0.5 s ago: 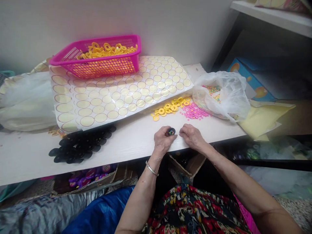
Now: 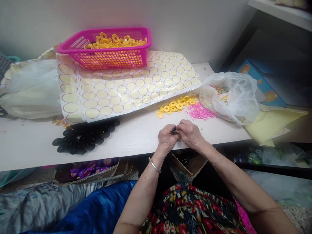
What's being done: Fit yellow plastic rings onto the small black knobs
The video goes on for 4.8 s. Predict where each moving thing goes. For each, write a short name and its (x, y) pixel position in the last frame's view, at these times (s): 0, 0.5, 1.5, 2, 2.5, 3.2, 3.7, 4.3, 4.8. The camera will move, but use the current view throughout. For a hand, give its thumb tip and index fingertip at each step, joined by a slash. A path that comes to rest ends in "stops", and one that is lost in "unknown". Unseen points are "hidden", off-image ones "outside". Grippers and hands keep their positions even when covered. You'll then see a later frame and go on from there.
small black knob: (175, 131) (176, 130) (176, 131) (175, 130) (175, 131) (177, 131) (176, 131) (181, 133) (182, 134)
yellow plastic ring: hidden hidden (185, 126) (183, 127) (181, 128) (179, 129) (178, 129) (182, 131) (182, 131)
left hand: (178, 134)/(178, 131) (179, 134)/(178, 129) (180, 135)/(178, 129) (181, 134)/(177, 129) (180, 133)/(177, 131) (181, 134)/(178, 133) (180, 134)/(178, 134) (181, 129)/(183, 128) (181, 127)/(182, 130)
right hand: (178, 129)/(176, 132) (181, 117)/(179, 118) (186, 130)/(186, 129) (180, 130)/(182, 126) (181, 132)/(181, 128) (180, 133)/(179, 131) (180, 133)/(179, 132) (179, 133)/(178, 129) (182, 125)/(179, 130)

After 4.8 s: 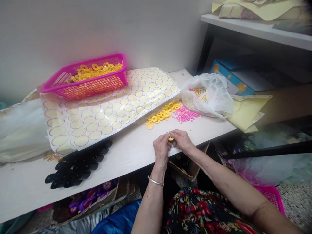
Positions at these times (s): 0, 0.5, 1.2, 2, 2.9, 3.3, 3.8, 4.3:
yellow plastic ring: (171, 138) (171, 138) (170, 137) (190, 158) (188, 170) (188, 166) hidden hidden
left hand: (169, 134)/(171, 136) (169, 133)/(171, 137) (174, 139)/(173, 136) (190, 162)/(189, 162) (192, 173)/(191, 171) (136, 171)/(134, 168) (95, 167)/(92, 174) (119, 158)/(116, 159)
right hand: (170, 133)/(168, 137) (169, 132)/(170, 137) (172, 131)/(170, 137) (188, 168)/(178, 153) (187, 179)/(177, 165) (185, 170)/(181, 164) (187, 167)/(184, 168) (178, 127)/(177, 128)

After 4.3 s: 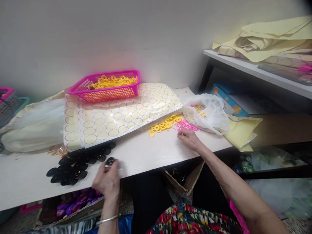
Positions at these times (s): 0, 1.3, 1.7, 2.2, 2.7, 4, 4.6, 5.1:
small black knob: (111, 161) (169, 148) (170, 150) (171, 150) (172, 151) (171, 150) (171, 149) (169, 152)
yellow plastic ring: hidden (171, 129) (182, 143) (182, 148) (172, 149) stops
left hand: (121, 159)/(118, 160) (172, 152)/(169, 147) (172, 154)/(170, 149) (175, 155)/(172, 150) (171, 154)/(172, 152) (172, 155)/(163, 140) (175, 153)/(162, 138) (176, 154)/(163, 138)
right hand: (178, 136)/(178, 138) (169, 131)/(175, 131) (180, 145)/(183, 144) (181, 151)/(183, 150) (173, 152)/(171, 150) (194, 139)/(192, 141) (194, 140)/(193, 142) (173, 149)/(172, 152)

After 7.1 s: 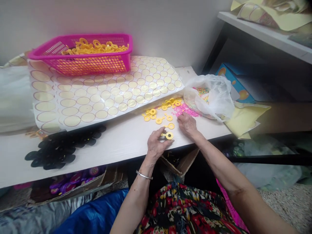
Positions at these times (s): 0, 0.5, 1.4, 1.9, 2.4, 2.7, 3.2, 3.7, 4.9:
left hand: (173, 141)/(166, 128) (173, 140)/(169, 132) (173, 138)/(168, 132) (172, 137)/(169, 132) (172, 138)/(170, 132) (172, 139)/(170, 133) (171, 139)/(169, 133) (168, 132)/(169, 132) (174, 141)/(165, 130)
right hand: (179, 119)/(178, 122) (177, 129)/(175, 132) (180, 127)/(177, 129) (178, 128)/(176, 130) (172, 134)/(172, 138) (173, 135)/(172, 140) (170, 136)/(168, 133) (169, 135)/(168, 133) (172, 131)/(170, 135)

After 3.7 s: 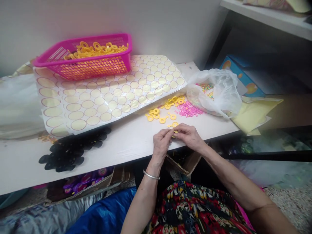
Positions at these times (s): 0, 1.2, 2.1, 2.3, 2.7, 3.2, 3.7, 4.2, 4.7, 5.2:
yellow plastic ring: (175, 132) (173, 135) (189, 159) (195, 166) (204, 178) (202, 169) (198, 166) (189, 166) hidden hidden
left hand: (172, 131)/(173, 131) (179, 140)/(169, 129) (192, 168)/(193, 154) (199, 177)/(199, 163) (207, 189)/(208, 175) (205, 178)/(209, 166) (201, 176)/(201, 162) (160, 162)/(157, 151) (100, 143)/(95, 146) (140, 142)/(133, 138)
right hand: (174, 135)/(172, 132) (177, 131)/(175, 134) (195, 165)/(180, 152) (202, 179)/(183, 162) (208, 191)/(190, 172) (204, 181)/(190, 163) (201, 178)/(187, 162) (190, 169)/(180, 159) (188, 164)/(181, 159) (194, 116)/(191, 116)

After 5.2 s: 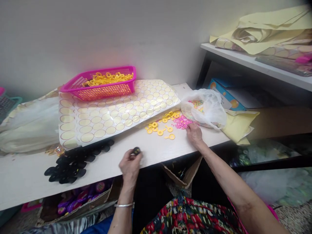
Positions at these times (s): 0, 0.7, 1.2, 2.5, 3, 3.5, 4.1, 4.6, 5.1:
small black knob: (136, 152) (170, 143) stops
left hand: (140, 153)/(134, 149) (171, 147)/(170, 142) (172, 147)/(171, 142) (172, 147)/(172, 142) (172, 147)/(171, 143) (171, 147)/(171, 144) (170, 148)/(171, 145) (170, 148)/(171, 143) (166, 146)/(162, 139)
right hand: (188, 128)/(186, 128) (192, 127)/(191, 128) (185, 136)/(184, 138) (173, 141)/(172, 145) (176, 138)/(175, 139) (175, 141)/(174, 144) (174, 138)/(172, 135) (174, 135)/(174, 136) (177, 132)/(178, 135)

